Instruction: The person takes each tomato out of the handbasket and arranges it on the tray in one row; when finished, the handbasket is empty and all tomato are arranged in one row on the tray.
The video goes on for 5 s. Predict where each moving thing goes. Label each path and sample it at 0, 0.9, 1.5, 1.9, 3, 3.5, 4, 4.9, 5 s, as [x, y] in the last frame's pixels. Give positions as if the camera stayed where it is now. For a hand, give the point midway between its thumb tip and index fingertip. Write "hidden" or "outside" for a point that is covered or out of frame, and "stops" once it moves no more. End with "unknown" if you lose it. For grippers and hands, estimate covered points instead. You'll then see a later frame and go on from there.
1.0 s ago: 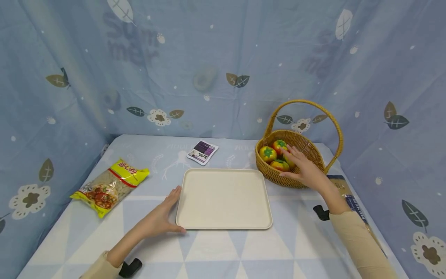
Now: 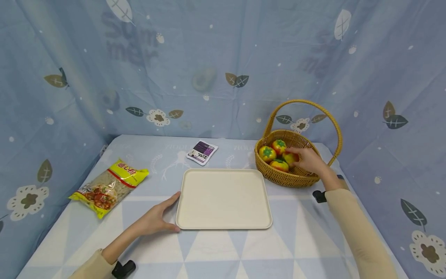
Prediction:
yellow-red tomato: [291, 158] [292, 157] [293, 158] [295, 156] [280, 152] [268, 158] [259, 163] [245, 171] [244, 172]
right hand: [287, 158] [290, 156] [293, 156] [296, 154] [283, 152] [271, 159] [261, 164] [248, 171] [247, 171]

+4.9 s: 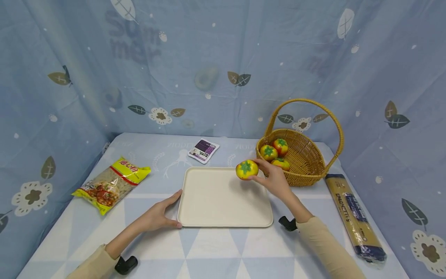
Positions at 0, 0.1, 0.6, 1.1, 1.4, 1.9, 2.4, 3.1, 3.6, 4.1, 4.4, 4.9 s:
yellow-red tomato: [247, 170] [245, 170] [238, 172] [227, 179] [220, 182] [206, 186] [199, 187] [196, 188] stops
right hand: [250, 169] [248, 170] [240, 171] [228, 177] [221, 179] [207, 183] [200, 183] [197, 184] [197, 185] [196, 186] [199, 185] [213, 183]

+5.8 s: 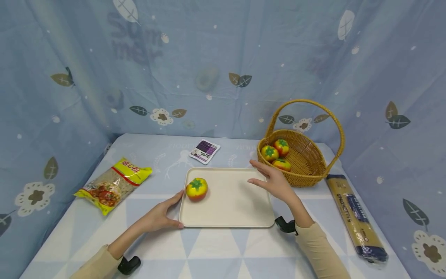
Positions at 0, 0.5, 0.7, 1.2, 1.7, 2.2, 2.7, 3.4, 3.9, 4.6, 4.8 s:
yellow-red tomato: [282, 165] [282, 165] [282, 165] [282, 165] [281, 164] [281, 164] [283, 163] [287, 160] [287, 158] [276, 160] [271, 162]
right hand: [248, 172] [268, 164] [274, 163] [283, 159] [284, 160] [281, 161] [282, 161] [286, 158] [287, 156] [275, 160] [271, 162]

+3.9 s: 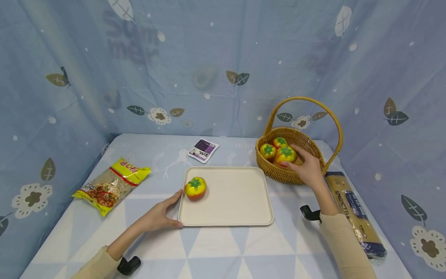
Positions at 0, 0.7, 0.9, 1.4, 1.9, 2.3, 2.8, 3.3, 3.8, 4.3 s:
yellow-red tomato: [285, 157] [274, 158] [269, 160] [258, 166] [247, 173] [238, 178] [226, 189] [221, 189] [218, 188] [217, 188]
right hand: [285, 155] [273, 158] [270, 160] [258, 166] [246, 173] [237, 177] [224, 187] [219, 187] [216, 185] [215, 185]

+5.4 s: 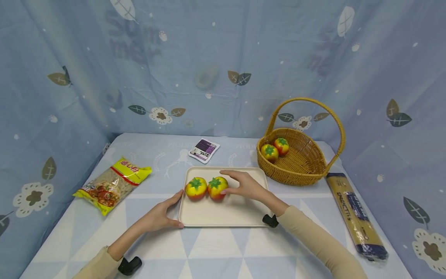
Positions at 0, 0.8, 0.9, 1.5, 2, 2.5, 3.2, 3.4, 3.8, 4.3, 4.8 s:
right hand: [220, 182] [231, 174] [233, 174] [246, 166] [254, 161] [266, 153] [269, 151] stops

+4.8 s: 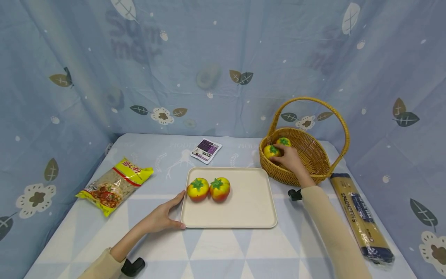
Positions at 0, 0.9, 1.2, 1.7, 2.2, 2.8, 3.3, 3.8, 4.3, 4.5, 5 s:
yellow-red tomato: [272, 152] [274, 151] [275, 151] [276, 151] [275, 153] [264, 165] [257, 174] [248, 185] [243, 191] stops
right hand: [271, 151] [274, 149] [274, 150] [275, 150] [275, 153] [265, 166] [258, 175] [248, 185] [243, 190] stops

